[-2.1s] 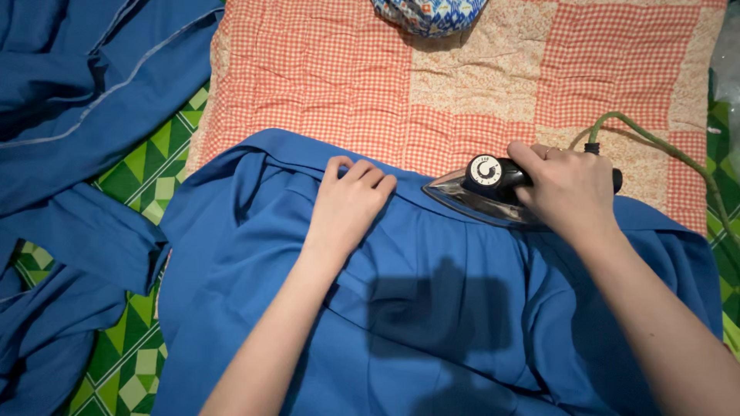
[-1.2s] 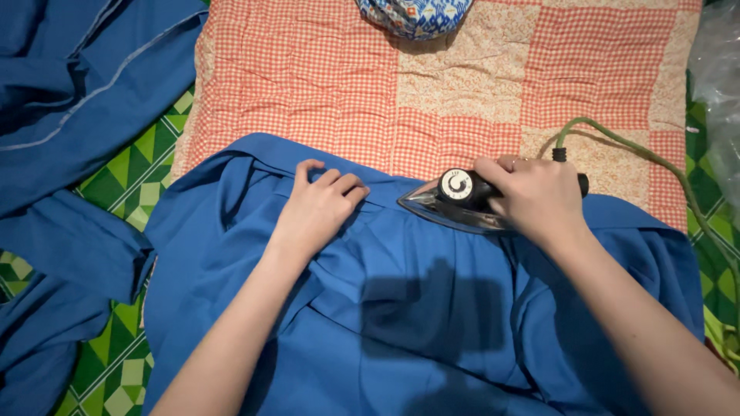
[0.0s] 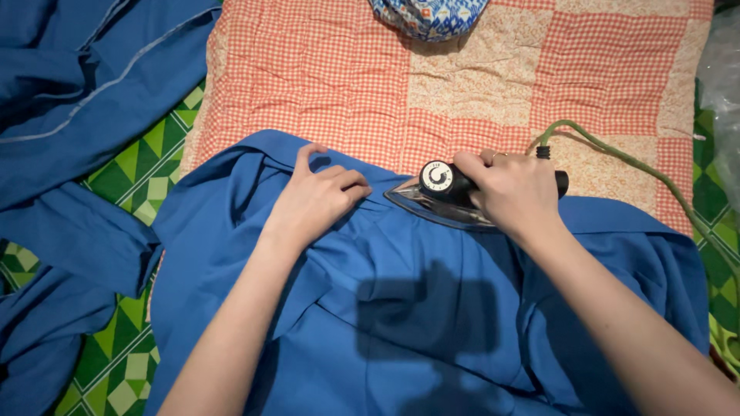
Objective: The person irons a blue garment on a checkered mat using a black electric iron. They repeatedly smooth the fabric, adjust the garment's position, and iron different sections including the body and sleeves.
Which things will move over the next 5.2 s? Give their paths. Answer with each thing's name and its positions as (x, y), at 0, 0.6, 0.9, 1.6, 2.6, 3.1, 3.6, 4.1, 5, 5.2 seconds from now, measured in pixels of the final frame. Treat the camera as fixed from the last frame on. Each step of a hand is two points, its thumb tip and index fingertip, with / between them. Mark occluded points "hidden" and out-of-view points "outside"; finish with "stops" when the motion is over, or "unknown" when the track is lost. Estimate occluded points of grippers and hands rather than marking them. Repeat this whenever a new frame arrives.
black electric iron: (468, 194) (475, 192) (473, 193) (432, 186) (365, 163) (349, 151) (351, 153) (357, 156) stops
blue long-sleeved dress: (422, 306) (428, 297) (428, 297) (415, 295) (390, 286) (385, 281) (382, 290) stops
left hand: (358, 197)/(363, 193) (307, 148)/(281, 149) (286, 158)/(257, 158) (288, 159)/(261, 153) (276, 143)/(262, 146) (263, 138)/(259, 139) (189, 149)/(202, 162) (228, 236)/(183, 211) (248, 252)/(223, 226) (248, 253)/(224, 225)
right hand: (476, 183)/(470, 169) (484, 186)/(481, 164) (480, 187)/(477, 164) (439, 179)/(436, 158) (377, 139)/(369, 130) (360, 129)/(351, 117) (356, 130)/(352, 117) (359, 136)/(356, 118) (364, 133)/(358, 114) (368, 131)/(359, 114)

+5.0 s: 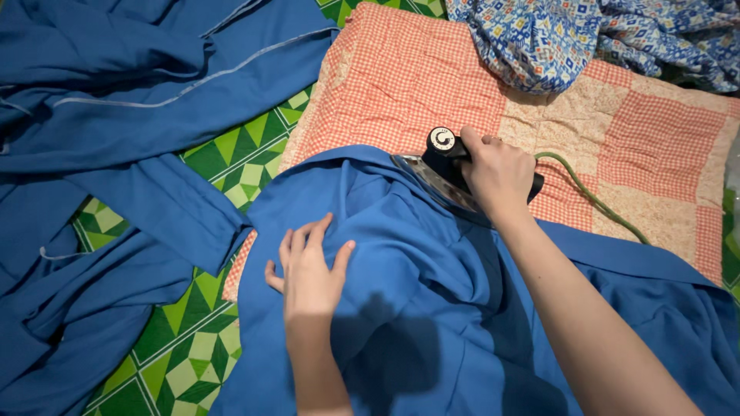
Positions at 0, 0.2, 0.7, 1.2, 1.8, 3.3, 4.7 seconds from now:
black electric iron: (465, 177) (462, 176) (465, 178) (463, 175) (463, 172) (661, 184) (661, 184)
blue long-sleeved dress: (462, 300) (462, 300) (462, 300) (462, 300) (462, 300) (483, 328) outside
left hand: (352, 247)/(329, 219) (351, 247)/(329, 219) (351, 246)/(330, 219) (351, 246)/(332, 218) (351, 246)/(332, 219) (296, 245)/(265, 216) outside
right hand: (466, 160)/(470, 143) (469, 160)/(470, 144) (466, 160)/(469, 141) (466, 159)/(471, 141) (460, 156)/(469, 139) (587, 278)/(600, 277) outside

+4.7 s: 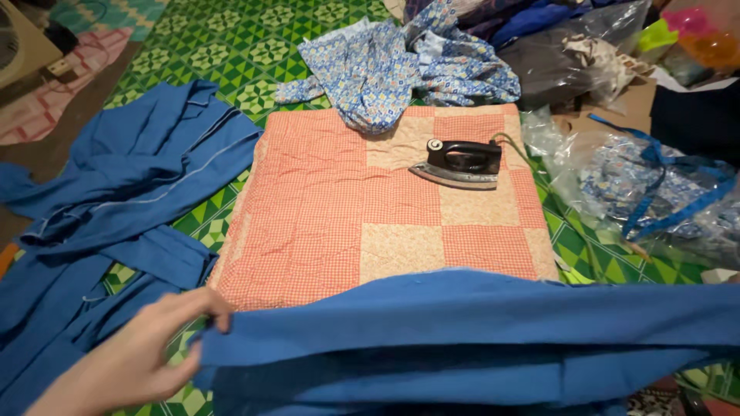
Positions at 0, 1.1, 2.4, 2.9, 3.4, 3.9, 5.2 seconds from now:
black electric iron: (459, 164) (459, 164) (396, 192) (347, 185) (393, 183) (479, 118) (468, 139)
blue long-sleeved dress: (451, 347) (403, 270) (382, 270) (378, 274) (385, 278) (392, 251) (462, 285)
left hand: (199, 354)/(222, 327) (266, 214)/(261, 204) (264, 214)/(264, 204) (266, 218)/(264, 209) (269, 220)/(267, 210) (362, 236)/(349, 220) (293, 184)/(307, 169)
right hand: (702, 336)/(682, 315) (464, 148)/(475, 135) (383, 202)/(405, 188) (328, 198)/(354, 184) (384, 197)/(406, 182) (501, 125)/(511, 124) (690, 242)/(698, 242)

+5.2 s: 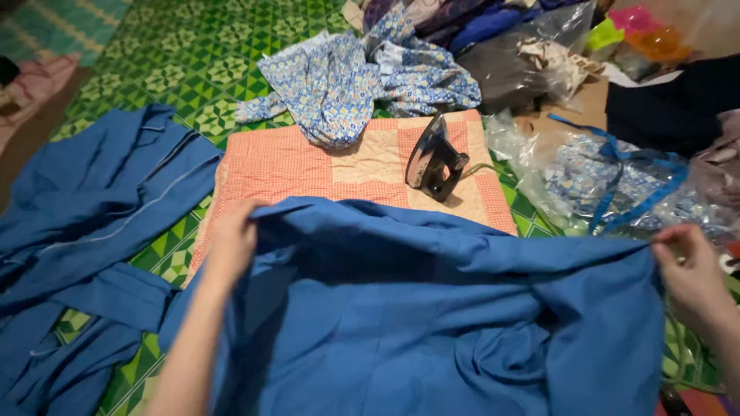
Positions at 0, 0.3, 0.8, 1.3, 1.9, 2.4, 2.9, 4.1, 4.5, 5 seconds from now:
black electric iron: (435, 159) (435, 159) (435, 159) (435, 159) (435, 159) (435, 159) (435, 159) (435, 159) (435, 159) (552, 129)
blue long-sleeved dress: (434, 312) (410, 333) (392, 376) (386, 365) (429, 257) outside (481, 152) (330, 254) (372, 242) (374, 241)
left hand: (251, 220)/(264, 203) (167, 345)/(190, 319) (328, 390)/(308, 364) (304, 361)/(292, 348) (146, 39)/outside outside (338, 224)/(312, 202) (395, 219)/(403, 197) (346, 209)/(339, 204) (292, 36)/(294, 43)
right hand: (652, 245)/(660, 245) (652, 293)/(653, 286) (470, 371)/(475, 339) (497, 321)/(502, 304) (662, 62)/(672, 33) unknown

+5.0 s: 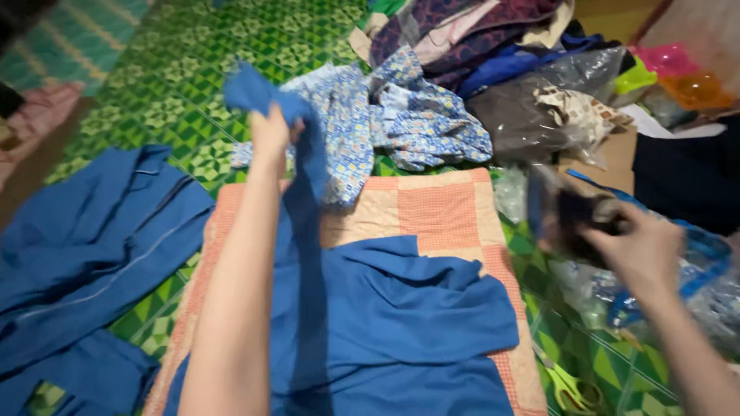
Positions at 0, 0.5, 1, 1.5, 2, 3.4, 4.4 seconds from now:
black electric iron: (569, 217) (679, 331) (692, 331) (697, 325) (468, 312) (348, 298) (303, 296)
blue long-sleeved dress: (364, 324) (355, 328) (364, 309) (380, 314) (377, 318) (377, 307) (377, 306)
left hand: (278, 104)/(282, 108) (439, 258)/(447, 243) (481, 312)/(495, 309) (543, 337)/(563, 325) (253, 300)/(240, 298) (242, 294)/(232, 296) (249, 289)/(236, 283)
right hand: (583, 230)/(605, 213) (699, 331)/(726, 321) (712, 338)/outside (677, 322)/(700, 308) (472, 313)/(474, 288) (346, 299)/(355, 281) (301, 298)/(311, 280)

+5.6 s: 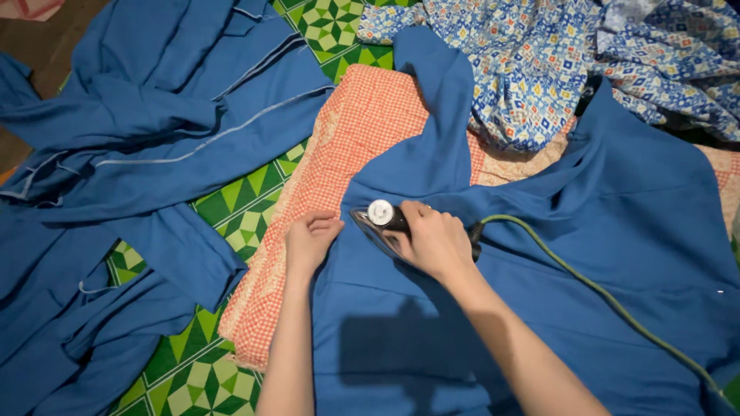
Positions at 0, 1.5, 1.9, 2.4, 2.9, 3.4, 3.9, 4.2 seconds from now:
black electric iron: (405, 235) (410, 234) (479, 266) (624, 344) (520, 330) (450, 314) (406, 299) (397, 298)
blue long-sleeved dress: (520, 283) (524, 285) (510, 286) (498, 295) (517, 296) (514, 290) stops
left hand: (340, 225)/(332, 217) (337, 223)/(331, 218) (336, 222)/(331, 218) (333, 220)/(328, 217) (339, 281)/(323, 284) (343, 286)/(330, 277) (345, 310)/(343, 270) (344, 311)/(341, 269)
right hand: (386, 230)/(407, 214) (398, 232)/(413, 215) (470, 265)/(485, 247) (638, 363)/(637, 323) (514, 338)/(520, 305) (440, 322)/(448, 293) (394, 310)/(403, 283) (383, 307)/(395, 282)

